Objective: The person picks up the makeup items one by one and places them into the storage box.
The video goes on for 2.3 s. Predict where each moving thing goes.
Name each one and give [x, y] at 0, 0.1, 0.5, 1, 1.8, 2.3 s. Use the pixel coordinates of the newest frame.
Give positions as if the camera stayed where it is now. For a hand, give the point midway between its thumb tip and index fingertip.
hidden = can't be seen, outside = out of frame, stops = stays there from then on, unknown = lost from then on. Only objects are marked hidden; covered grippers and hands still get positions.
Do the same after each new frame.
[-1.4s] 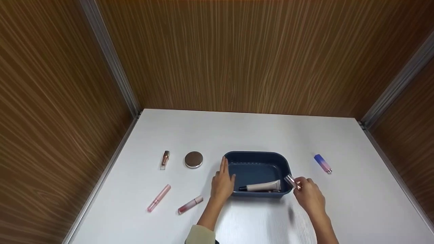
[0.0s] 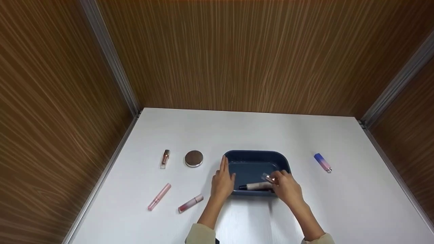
rose-gold lipstick with clear cap: [270, 179] [270, 185] [269, 190] stops
right hand: [275, 179] [275, 179] [278, 179] [281, 178] [288, 174] [296, 169]

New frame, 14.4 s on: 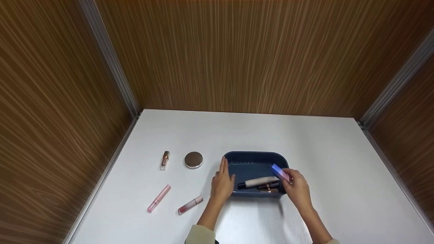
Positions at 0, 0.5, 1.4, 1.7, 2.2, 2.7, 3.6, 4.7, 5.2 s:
blue-pink gradient lipstick: [282, 174] [277, 174] [272, 187] stops
left hand: [234, 165] [234, 165] [234, 165] [234, 165] [234, 165] [234, 165] [232, 163] [197, 183] [193, 189]

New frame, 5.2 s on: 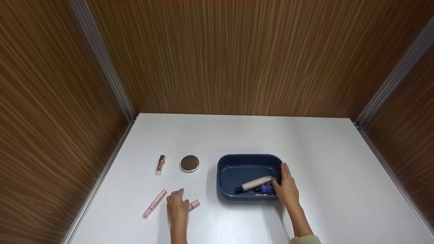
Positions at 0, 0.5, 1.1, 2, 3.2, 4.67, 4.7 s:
left hand: [189, 193] [191, 194] [196, 203] [189, 206] stops

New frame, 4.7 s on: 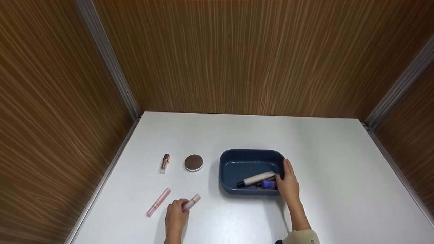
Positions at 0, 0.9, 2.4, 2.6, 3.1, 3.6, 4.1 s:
red-to-pale-pink lip gloss: [189, 205] [189, 203] [198, 190] [200, 189] [209, 184] [215, 180] [222, 177]
left hand: [192, 204] [192, 203] [200, 190] [202, 189] [210, 185] [216, 180] [222, 177]

